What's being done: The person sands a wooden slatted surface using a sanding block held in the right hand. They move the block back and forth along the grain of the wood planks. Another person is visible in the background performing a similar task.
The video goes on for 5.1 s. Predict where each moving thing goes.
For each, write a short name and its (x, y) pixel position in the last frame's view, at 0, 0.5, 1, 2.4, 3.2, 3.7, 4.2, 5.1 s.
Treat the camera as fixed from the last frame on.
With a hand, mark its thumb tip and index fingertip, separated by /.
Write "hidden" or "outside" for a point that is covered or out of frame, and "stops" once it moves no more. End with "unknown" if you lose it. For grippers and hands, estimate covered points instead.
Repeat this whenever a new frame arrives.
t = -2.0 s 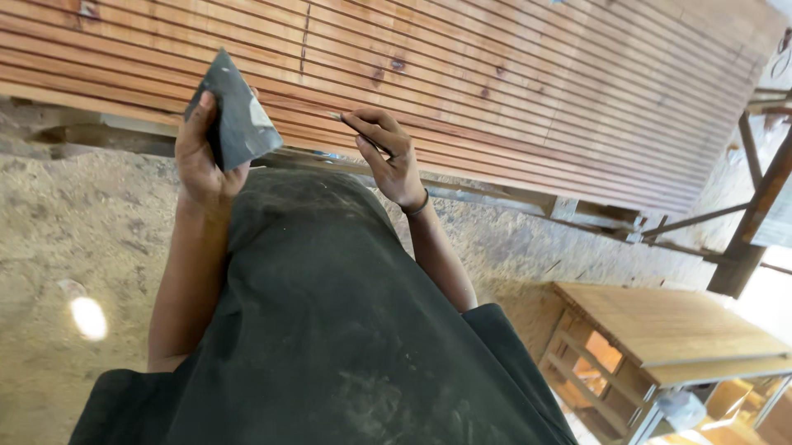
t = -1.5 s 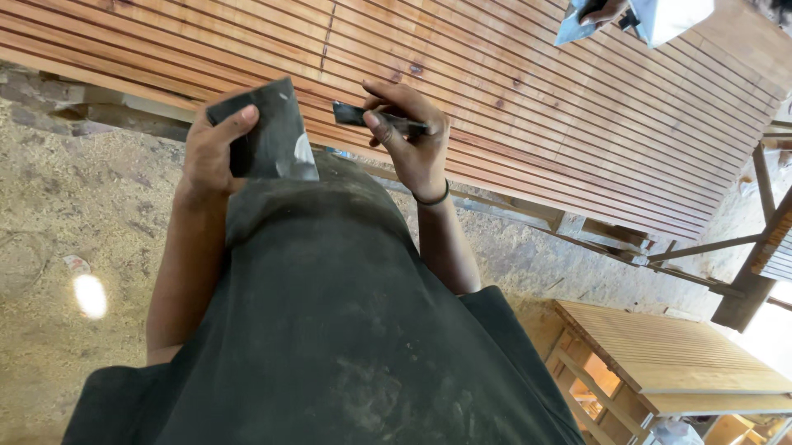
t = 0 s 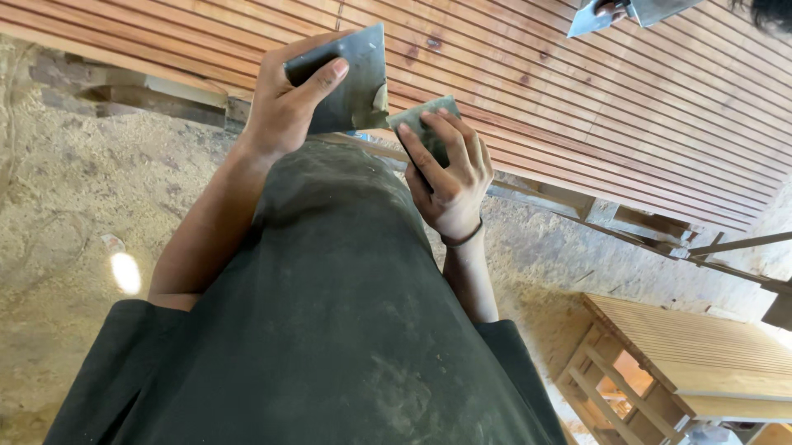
wide dark metal scraper with putty: (346, 84) (333, 72) (233, 41) (248, 46) (251, 53) (253, 48) (257, 51) (265, 48)
small metal scraper with black grip: (426, 136) (386, 125) (406, 68) (431, 69) (426, 69) (431, 70) stops
left hand: (341, 64)/(356, 48) (315, 54)/(330, 42) (196, 24)/(207, 18) (218, 30)/(231, 19) (224, 38)/(240, 26) (226, 36)/(243, 22) (231, 39)/(248, 26) (243, 34)/(260, 24)
right hand: (413, 158)/(401, 125) (380, 150)/(367, 124) (405, 74)/(397, 55) (413, 77)/(417, 49) (417, 83)/(417, 56) (418, 84)/(416, 61) (418, 88)/(418, 63) (425, 81)/(426, 57)

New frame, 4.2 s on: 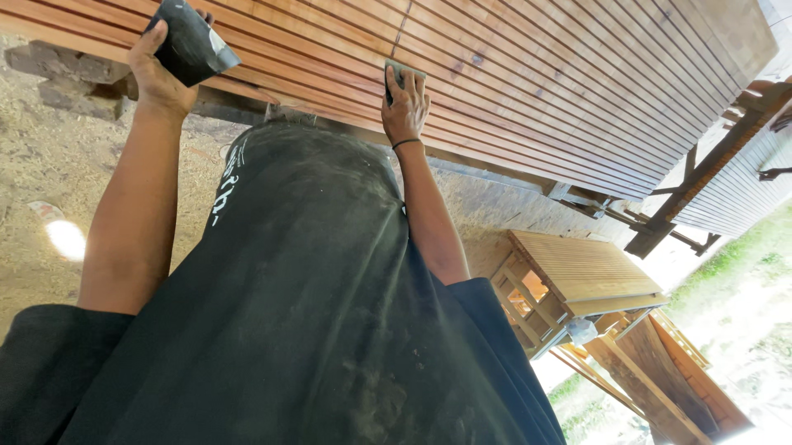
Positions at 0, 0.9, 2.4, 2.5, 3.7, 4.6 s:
wide dark metal scraper with putty: (193, 44) (204, 43) (372, 52) (367, 44) (238, 31) (255, 78)
small metal scraper with black grip: (402, 82) (404, 80) (412, 101) (406, 105) (407, 58) (381, 90)
left hand: (158, 29)/(179, 9) (174, 25)/(196, 8) (354, 20)/(366, 16) (348, 15)/(364, 14) outside (216, 41)/(235, 38)
right hand: (385, 95)/(387, 68) (394, 89)/(397, 65) (410, 109)/(405, 76) (405, 113)/(393, 83) (414, 65)/(403, 60) (380, 98)/(379, 83)

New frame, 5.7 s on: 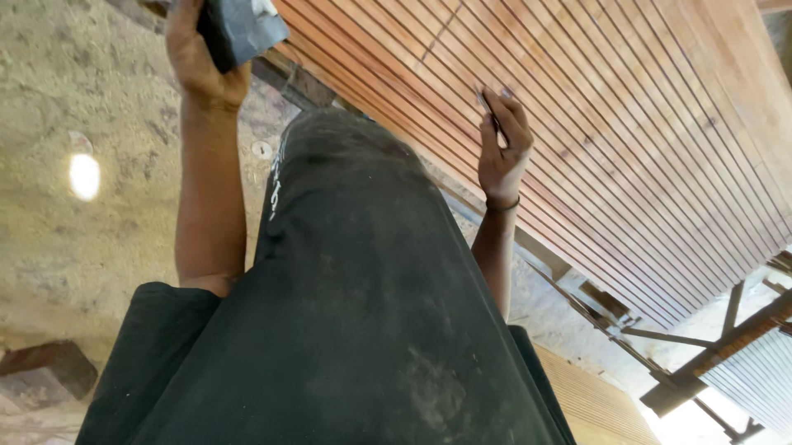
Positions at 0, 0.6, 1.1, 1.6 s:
wide dark metal scraper with putty: (243, 27) (292, 55) outside hidden
small metal scraper with black grip: (493, 114) (376, 85) (412, 35) (442, 38)
left hand: outside (272, 27)/(293, 31) outside unknown
right hand: (489, 121)/(485, 96) (366, 113)/(343, 80) (409, 38)/(400, 21) (438, 39)/(436, 30)

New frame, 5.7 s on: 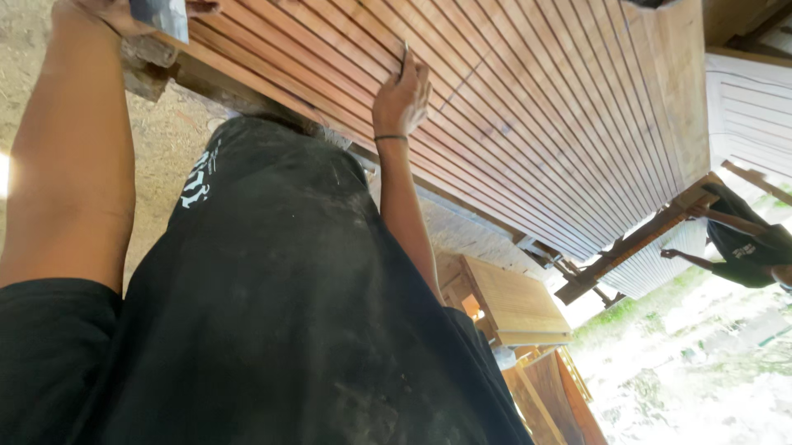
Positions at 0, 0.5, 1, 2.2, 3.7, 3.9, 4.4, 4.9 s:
wide dark metal scraper with putty: hidden hidden hidden (367, 64) (274, 38) (268, 40) (271, 54) (271, 40)
small metal scraper with black grip: (405, 62) (422, 76) (424, 44) (425, 133) (407, 57) (409, 45) (412, 50) (421, 44)
right hand: (395, 73)/(406, 51) (414, 69)/(411, 51) (427, 38)/(424, 33) (420, 151)/(411, 123) (398, 70)/(407, 42) (406, 54)/(412, 38) (415, 48)/(409, 40) (422, 28)/(413, 23)

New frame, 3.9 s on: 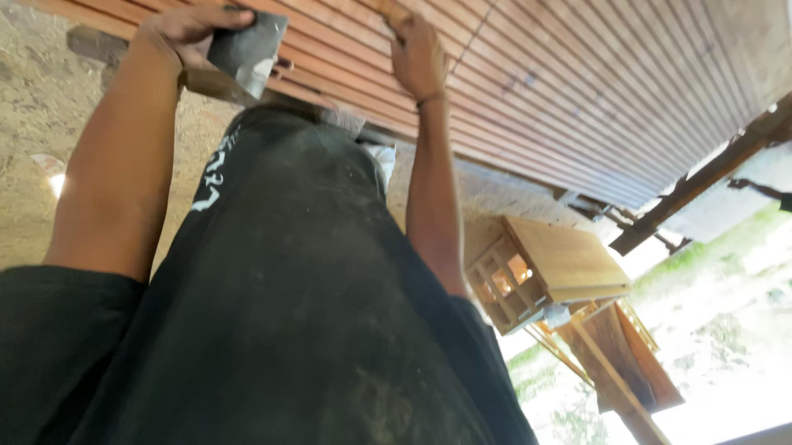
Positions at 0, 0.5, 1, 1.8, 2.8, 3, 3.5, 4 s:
wide dark metal scraper with putty: (249, 51) (254, 65) (250, 50) (260, 59) (255, 55) (258, 65) (262, 55) (285, 51)
small metal scraper with black grip: (395, 28) (400, 34) (409, 24) (392, 68) (395, 42) (395, 49) (417, 80) (356, 87)
left hand: (250, 21)/(265, 19) (250, 33)/(268, 41) (251, 24)/(270, 31) (258, 31)/(275, 37) (255, 25)/(276, 35) (258, 29)/(276, 32) (258, 27)/(277, 31) (272, 18)/(288, 25)
right hand: (393, 39)/(397, 20) (402, 30)/(395, 23) (407, 7)/(399, 4) (384, 76)/(390, 47) (403, 49)/(393, 39) (402, 42)/(395, 36) (412, 75)/(417, 56) (354, 92)/(350, 59)

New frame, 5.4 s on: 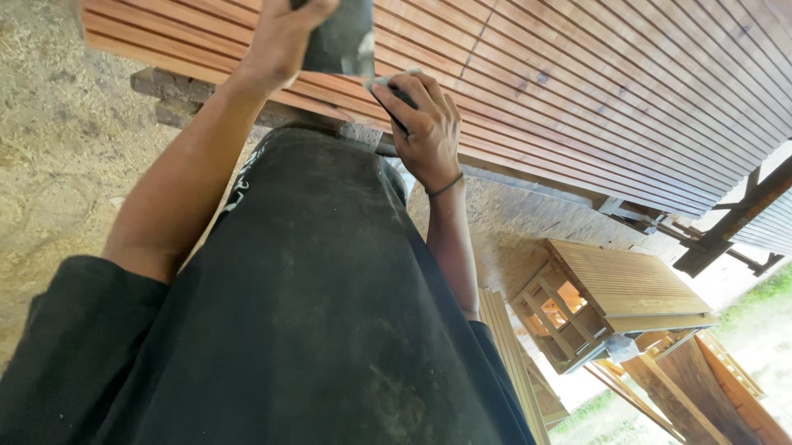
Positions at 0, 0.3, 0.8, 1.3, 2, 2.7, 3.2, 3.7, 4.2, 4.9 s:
wide dark metal scraper with putty: (339, 35) (273, 50) (279, 53) (284, 49) (284, 56) (290, 59) (292, 60) (293, 69) (292, 70) (296, 59)
small metal scraper with black grip: (394, 100) (429, 41) (425, 10) outside outside outside outside (430, 8) outside outside
left hand: outside (269, 14)/(287, 25) (280, 24)/(297, 31) (283, 16)/(301, 25) (284, 29)/(299, 38) (289, 30)/(303, 21) (291, 35)/(309, 47) (292, 38)/(307, 46) (295, 43)/(313, 58) (297, 32)/(316, 47)
right hand: (394, 111)/(378, 87) (427, 43)/(418, 22) (422, 17)/outside (426, 3)/outside outside outside outside (432, 16)/outside outside outside

